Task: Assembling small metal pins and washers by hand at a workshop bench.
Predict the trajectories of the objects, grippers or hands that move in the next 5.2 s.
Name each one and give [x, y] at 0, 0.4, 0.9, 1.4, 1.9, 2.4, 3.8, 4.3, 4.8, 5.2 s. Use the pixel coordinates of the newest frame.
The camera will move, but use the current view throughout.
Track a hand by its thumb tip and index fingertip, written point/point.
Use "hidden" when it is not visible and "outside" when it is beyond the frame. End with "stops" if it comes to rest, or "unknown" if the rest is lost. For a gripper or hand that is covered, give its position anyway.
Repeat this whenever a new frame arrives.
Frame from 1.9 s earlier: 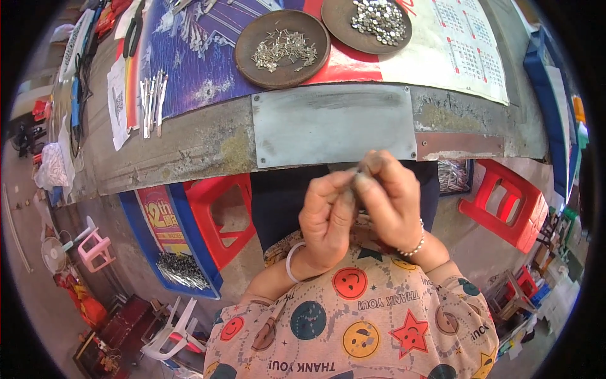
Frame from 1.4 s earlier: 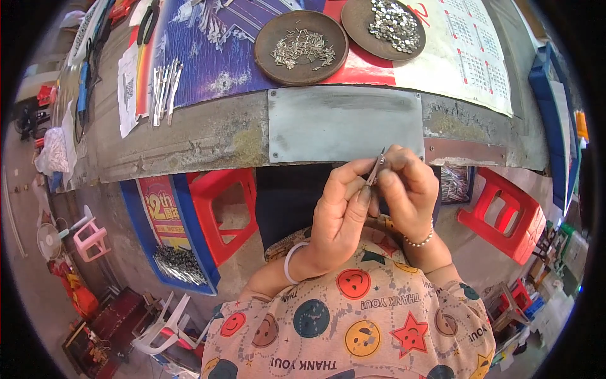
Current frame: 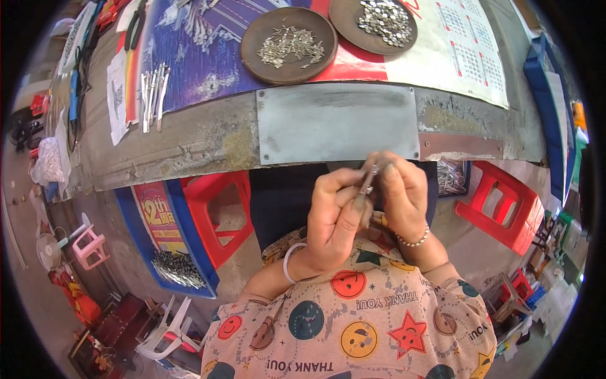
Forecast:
thin metal strip: [368, 180] [367, 177] [371, 172] [156, 98] hidden hidden hidden hidden hidden hidden
left hand: [362, 204]/[354, 169] [360, 203]/[360, 166] [361, 195]/[365, 166] [157, 112]/[153, 104] [155, 86]/[149, 70] unknown
right hand: [377, 168]/[371, 181] [362, 183]/[370, 178] [372, 173]/[372, 165] [423, 132]/[416, 132] [401, 145]/[409, 138] [395, 162]/[404, 154] [393, 156]/[402, 150] [389, 159]/[396, 152] [385, 161]/[391, 157] [389, 154]/[398, 149]

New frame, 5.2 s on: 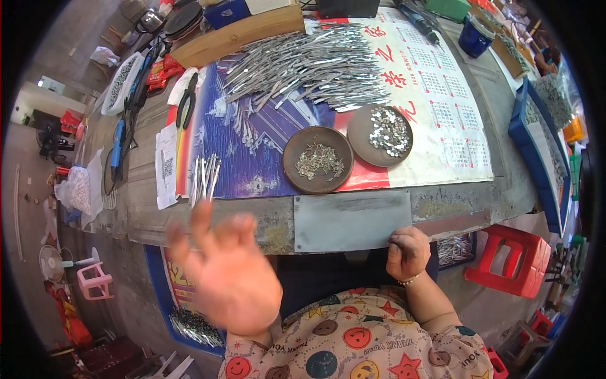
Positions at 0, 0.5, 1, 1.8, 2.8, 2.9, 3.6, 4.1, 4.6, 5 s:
thin metal strip: hidden hidden hidden hidden [322, 288] [326, 287] [330, 281] [328, 280] [347, 280] [356, 278]
left hand: [199, 304]/[171, 217] outside [292, 93]/[297, 81] [282, 90]/[279, 84] [321, 290]/[328, 270] [326, 292]/[332, 271] [329, 287]/[329, 272] [326, 288]/[326, 276] [341, 283]/[338, 276] [348, 280]/[345, 272]
right hand: [389, 241]/[395, 238] [382, 244]/[389, 238] [380, 250]/[385, 245] [376, 248]/[383, 244] [332, 155]/[329, 149] [331, 151]/[330, 147] [331, 141]/[343, 135] [336, 179]/[349, 187] [350, 258]/[364, 265] [356, 272]/[363, 275]

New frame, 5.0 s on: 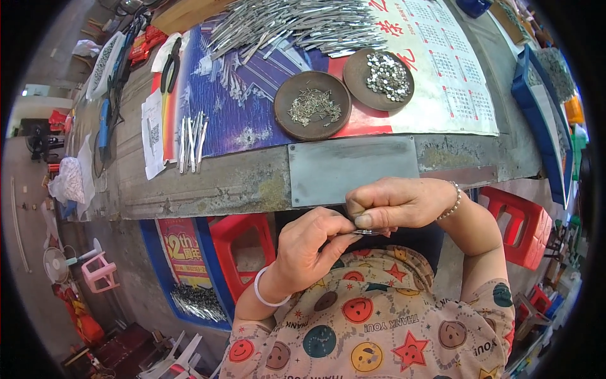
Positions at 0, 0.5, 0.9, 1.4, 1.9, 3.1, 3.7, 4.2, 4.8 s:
thin metal strip: [362, 232] [362, 228] [363, 228] [361, 226] [355, 208] [365, 204] [379, 201] [366, 197] [377, 205]
small shiny metal washer: hidden hidden hidden hidden hidden [367, 202] [380, 198] [369, 204] [378, 203]
left hand: [353, 235]/[350, 225] [353, 231]/[349, 223] [355, 232]/[351, 222] [354, 228]/[352, 218] [347, 215]/[351, 201] [359, 218]/[367, 197] [373, 223]/[378, 199] [362, 217]/[366, 189] [369, 224]/[376, 197]
right hand: [362, 223]/[370, 228] [362, 219]/[369, 224] [363, 222]/[373, 223] [372, 242]/[379, 219] [406, 137]/[405, 124] [371, 216]/[376, 209] [375, 212]/[388, 205] [372, 215]/[381, 209] [374, 212]/[385, 204]

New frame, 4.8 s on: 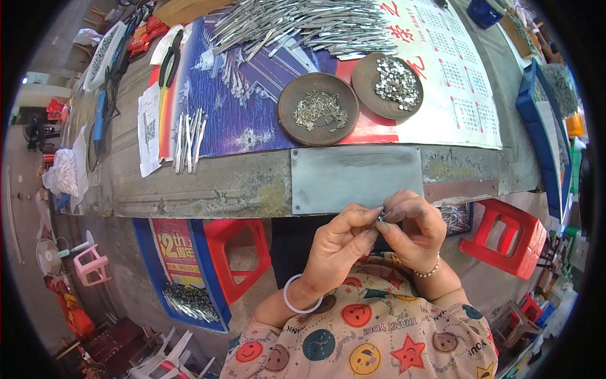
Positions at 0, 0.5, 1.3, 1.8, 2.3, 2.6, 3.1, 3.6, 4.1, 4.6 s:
thin metal strip: [381, 216] [389, 220] [388, 225] [390, 219] [387, 213] [384, 222] [382, 224] [380, 226] [383, 192] [385, 163]
left hand: [371, 235]/[381, 209] [377, 233]/[389, 210] [381, 242]/[389, 220] [382, 235]/[388, 223] [379, 232]/[386, 211] [377, 242]/[382, 221] [370, 246]/[367, 239] [371, 241]/[374, 226] [378, 174]/[395, 160] [381, 173]/[398, 160]
right hand: [377, 223]/[390, 216] [384, 224]/[396, 221] [391, 230]/[397, 217] [386, 225]/[395, 217] [374, 227]/[382, 226] [403, 200]/[434, 176] [375, 225]/[414, 185] [411, 197]/[426, 180] [451, 184]/[455, 184] [433, 190]/[448, 184]

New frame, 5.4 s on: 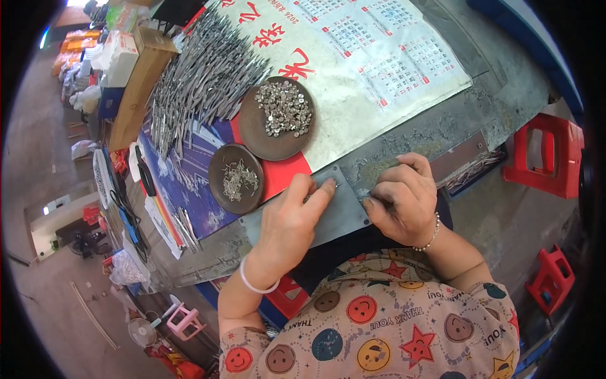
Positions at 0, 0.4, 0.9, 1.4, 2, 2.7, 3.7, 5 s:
thin metal strip: [333, 187] [301, 205] [312, 248] [318, 263] [323, 262] [342, 264] [329, 277] [283, 270]
small shiny metal washer: hidden hidden [314, 248] [318, 254] [323, 261] hidden [330, 277] hidden
left hand: [308, 208]/[327, 187] [292, 225]/[299, 207] [312, 264]/[307, 243] [324, 278]/[310, 263] [327, 273]/[316, 259] [344, 277]/[335, 255] [325, 292]/[323, 265] [279, 282]/[269, 269]
right hand: [368, 200]/[380, 196] [357, 216]/[366, 211] [315, 257]/[320, 247] [310, 269]/[322, 265] [326, 264]/[329, 259] [343, 260]/[347, 259] [328, 281]/[331, 275] [287, 271]/[290, 266]

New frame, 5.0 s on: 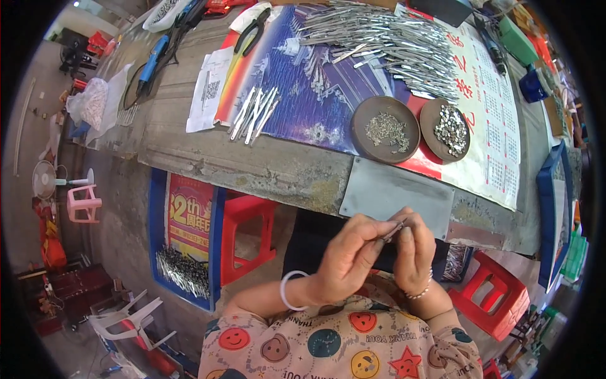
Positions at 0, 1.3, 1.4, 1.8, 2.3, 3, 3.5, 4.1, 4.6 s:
thin metal strip: hidden [343, 80] [343, 80] [352, 79] [365, 133] [378, 244] [369, 245] [379, 246] [386, 233]
small metal pin: hidden hidden hidden hidden hidden hidden [397, 132] [396, 168] [392, 228]
left hand: [375, 239]/[386, 220] [320, 86]/[315, 79] [326, 90]/[321, 82] [344, 84]/[337, 76] [371, 229]/[372, 212] [372, 251]/[379, 238] [366, 254]/[371, 242] [375, 248]/[378, 239] [370, 235]/[376, 231]
right hand: [397, 233]/[394, 231] [411, 228]/[416, 222] [410, 227]/[416, 221] [415, 222]/[421, 216] [407, 132]/[407, 121] [415, 126]/[416, 120] [408, 137]/[404, 130] [400, 164]/[402, 170] [395, 219]/[397, 226]

